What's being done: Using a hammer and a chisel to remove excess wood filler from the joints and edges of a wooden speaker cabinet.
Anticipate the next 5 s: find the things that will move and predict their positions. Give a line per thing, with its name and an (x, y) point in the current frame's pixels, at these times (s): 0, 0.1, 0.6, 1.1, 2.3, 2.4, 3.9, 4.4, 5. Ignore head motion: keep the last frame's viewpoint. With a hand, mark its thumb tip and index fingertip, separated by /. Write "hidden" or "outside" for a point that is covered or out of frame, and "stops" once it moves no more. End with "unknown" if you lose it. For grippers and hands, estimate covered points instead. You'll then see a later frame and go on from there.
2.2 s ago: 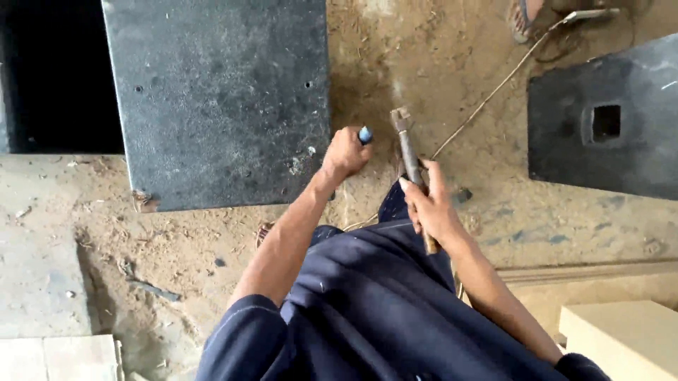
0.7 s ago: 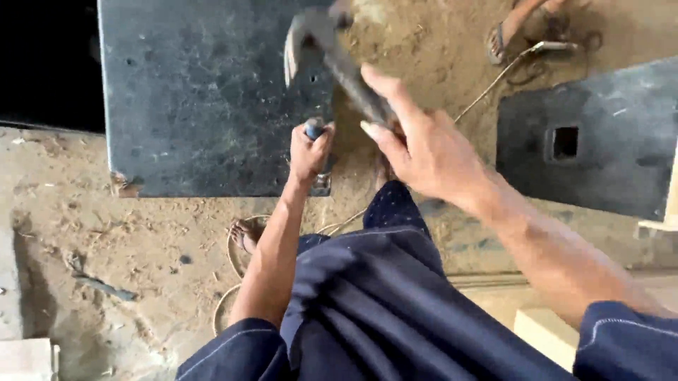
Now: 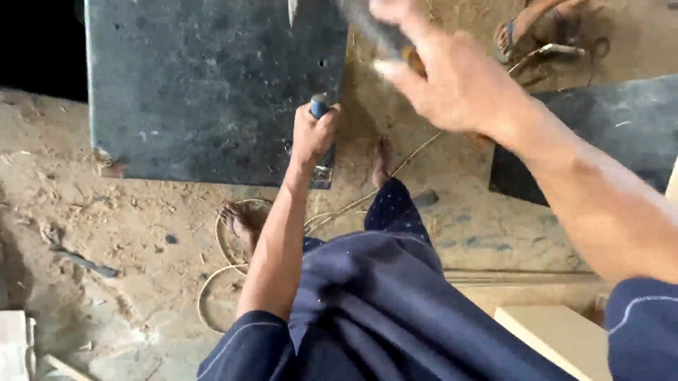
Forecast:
claw hammer: (390, 40) (373, 58) (371, 84) (388, 27) (416, 176) (419, 183) (436, 256) (448, 240) (450, 244)
blue-handled chisel: (319, 110) (319, 105) (313, 107) (313, 93) (319, 179) (303, 173) (385, 150) stops
left hand: (339, 107)/(325, 121) (334, 110)/(321, 121) (334, 106)/(326, 118) (326, 102)/(323, 112) (309, 186)/(315, 179) (301, 169)/(300, 164) (395, 166)/(382, 168) (386, 164)/(374, 164) (391, 157)/(380, 161)
right hand: (383, 73)/(386, 33) (376, 112)/(368, 76) (377, 93)/(359, 61) (371, 62)/(365, 29) (414, 185)/(418, 159) (415, 191)/(419, 166) (433, 261)/(442, 239) (447, 241)/(449, 225) (445, 240)/(458, 223)

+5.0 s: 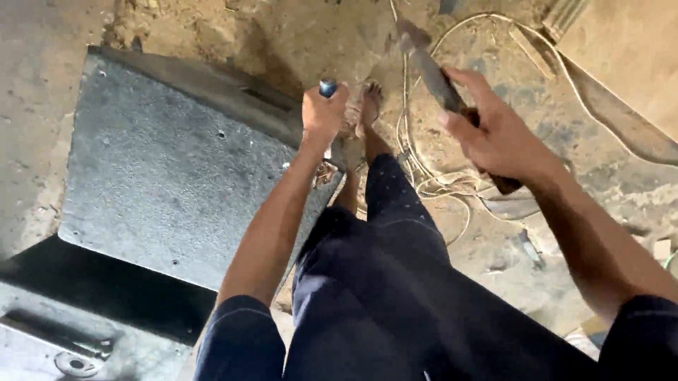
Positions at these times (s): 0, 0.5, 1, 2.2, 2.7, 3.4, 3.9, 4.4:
claw hammer: (456, 105) (437, 96) (408, 110) (438, 100) (441, 170) (438, 161) (485, 108) (428, 144)
blue-handled chisel: (327, 91) (332, 92) (341, 91) (307, 97) (311, 110) (351, 108) (367, 110) (370, 107)
left hand: (344, 87)/(342, 102) (346, 93)/(346, 107) (351, 94)/(345, 110) (324, 99)/(325, 107) (332, 90)/(331, 111) (372, 107)/(365, 123) (382, 119)/(374, 127) (384, 120)/(376, 122)
right hand: (444, 116)/(444, 71) (423, 106)/(426, 58) (402, 109)/(395, 82) (429, 109)/(432, 78) (434, 170)/(437, 145) (438, 167)/(433, 131) (463, 118)/(466, 80) (435, 150)/(436, 111)

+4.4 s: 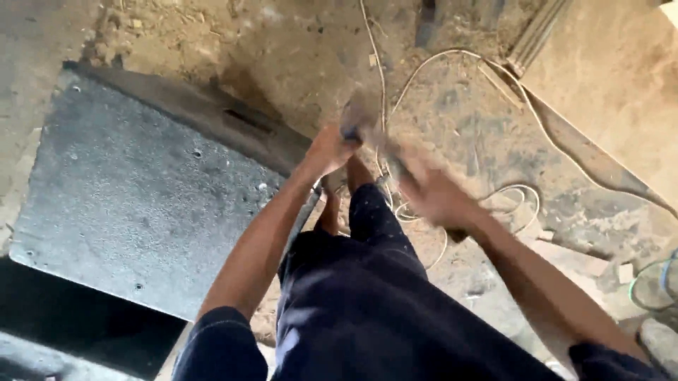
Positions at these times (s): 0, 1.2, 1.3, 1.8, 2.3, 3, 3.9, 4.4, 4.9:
claw hammer: (400, 167) (415, 152) (452, 124) (409, 204) (410, 197) (382, 190) (438, 102) (423, 206) (397, 247)
blue-handled chisel: (349, 132) (343, 141) (342, 142) (276, 204) (297, 229) (312, 182) (255, 197) (275, 202) (292, 188)
left hand: (361, 145)/(354, 147) (354, 145)/(342, 156) (356, 149)/(342, 162) (284, 196)/(286, 179) (290, 226)/(293, 224) (312, 186)/(307, 180) (253, 174)/(267, 194) (285, 179)/(289, 202) (305, 170)/(306, 191)
right hand: (407, 174)/(408, 137) (401, 154)/(404, 126) (434, 134)/(443, 104) (398, 204)/(405, 183) (402, 200)/(406, 173) (368, 198)/(372, 166) (428, 119)/(416, 81) (425, 225)/(404, 180) (397, 264)/(374, 224)

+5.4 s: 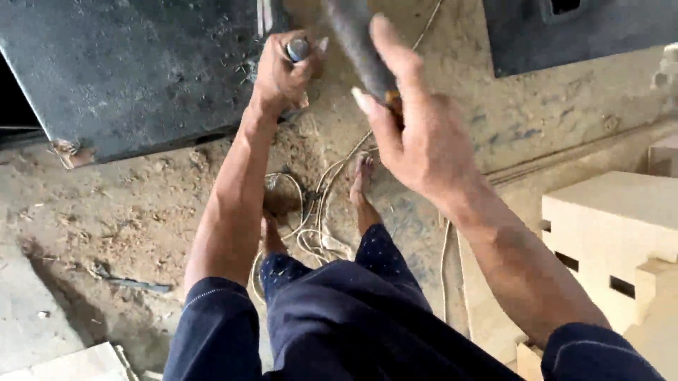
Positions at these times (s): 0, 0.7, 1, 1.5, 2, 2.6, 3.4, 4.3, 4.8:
claw hammer: (383, 87) (371, 63) (373, 59) (424, 62) (438, 218) (449, 212) (400, 165) (358, 91) (429, 30)
blue-handled chisel: (298, 52) (297, 52) (300, 46) (285, 10) (261, 29) (280, 53) (284, 35) (297, 56) (288, 46)
left hand: (322, 48)/(307, 66) (316, 45)/(301, 63) (325, 47)/(313, 63) (309, 11)/(301, 34) (275, 19)/(266, 26) (294, 28)/(290, 57) (306, 26)/(293, 50) (317, 45)/(317, 48) (312, 40)/(305, 56)
right hand: (373, 99)/(388, 44) (363, 83)/(376, 24) (369, 84)/(377, 27) (410, 85)/(422, 49) (426, 219)/(433, 196) (440, 211)/(447, 189) (393, 176)/(396, 149) (363, 109)/(367, 57) (396, 46)/outside

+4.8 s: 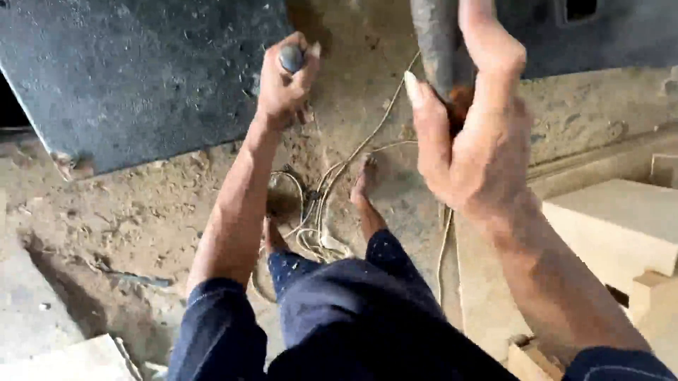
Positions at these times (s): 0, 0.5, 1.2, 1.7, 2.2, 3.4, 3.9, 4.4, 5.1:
claw hammer: (445, 79) (374, 97) (435, 248) (444, 256) (436, 262) (435, 164) (353, 129) (379, 134) (443, 136)
blue-handled chisel: (291, 60) (289, 58) (270, 43) (285, 76) (286, 66) (248, 57) (274, 64) (300, 71) (250, 71)
left hand: (317, 55)/(308, 71) (320, 51)/(310, 67) (302, 35)/(288, 59) (288, 91)/(281, 75) (302, 70)/(286, 59) (277, 44)/(280, 64) (305, 76)/(309, 77) (322, 78)/(308, 76) (271, 54)/(272, 65)
right hand: (409, 92)/(439, 36) (374, 116)/(377, 76) (430, 253)/(435, 226) (438, 259)/(444, 231) (427, 264)/(429, 242) (431, 191)/(441, 149) (353, 153)/(354, 106) (360, 148)/(375, 101) (429, 157)/(445, 119)

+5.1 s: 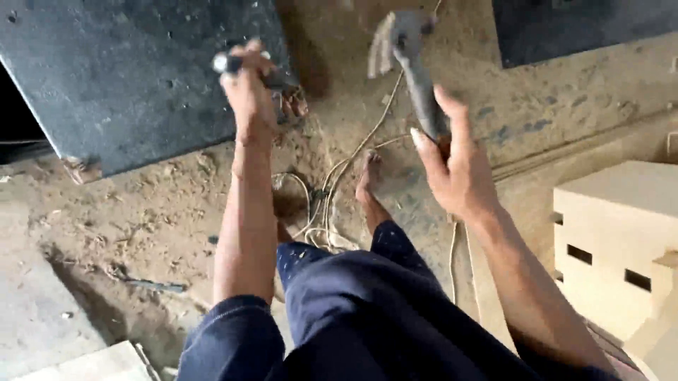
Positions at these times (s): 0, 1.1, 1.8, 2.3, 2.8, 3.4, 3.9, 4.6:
claw hammer: (428, 111) (498, 163) (430, 138) (367, 20) (359, 51) outside outside outside
blue-handled chisel: (242, 68) (260, 124) (263, 65) (295, 59) (282, 49) (265, 35) (261, 26) (252, 39)
left hand: (260, 50)/(263, 61) (269, 100)/(273, 104) (284, 55)/(283, 66) (319, 67)/(314, 62) (305, 65)/(306, 70) (288, 29)/(280, 53) (282, 24)/(278, 47) (273, 26)/(275, 51)
right hand: (416, 133)/(429, 95) (497, 179)/(488, 147) (425, 154)/(410, 118) (393, 64)/(384, 10) (380, 75)/(386, 20) outside (322, 21)/outside outside

